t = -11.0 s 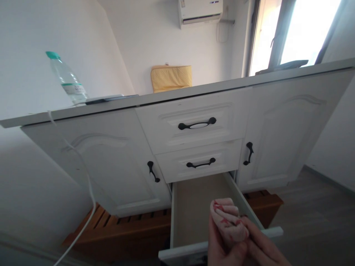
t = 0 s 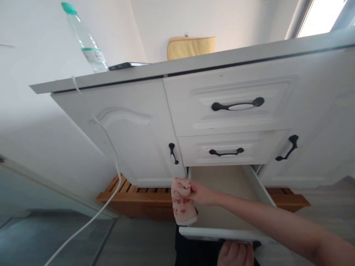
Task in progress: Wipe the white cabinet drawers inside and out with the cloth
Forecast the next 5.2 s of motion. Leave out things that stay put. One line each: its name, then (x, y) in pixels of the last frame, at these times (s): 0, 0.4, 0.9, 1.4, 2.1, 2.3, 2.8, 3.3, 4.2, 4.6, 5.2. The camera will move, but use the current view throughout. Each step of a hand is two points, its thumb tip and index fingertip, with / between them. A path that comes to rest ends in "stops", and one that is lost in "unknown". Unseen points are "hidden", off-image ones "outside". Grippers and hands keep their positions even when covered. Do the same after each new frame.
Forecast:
pink patterned cloth: (183, 202) (173, 227) (230, 238) (344, 255) (274, 176) (258, 173) (188, 172) (232, 173) (194, 168) (195, 178) (195, 187)
white drawer with black handle: (230, 211) (233, 211) (228, 207) (232, 209) (223, 177) stops
left hand: (247, 251)/(250, 246) (246, 258)/(249, 245) (244, 256)/(248, 244) (241, 246)/(247, 238) (228, 189)/(229, 177) (220, 202)/(224, 191) (196, 222)/(191, 212) (193, 221)/(191, 212) (196, 221)/(192, 212) stops
right hand: (181, 199)/(176, 191) (181, 230)/(180, 229) (244, 234)/(235, 244) outside/(343, 248) (277, 182)/(270, 175) (257, 177)/(254, 168) (186, 177)/(181, 173) (232, 177)/(222, 176) (192, 173)/(185, 170) unknown

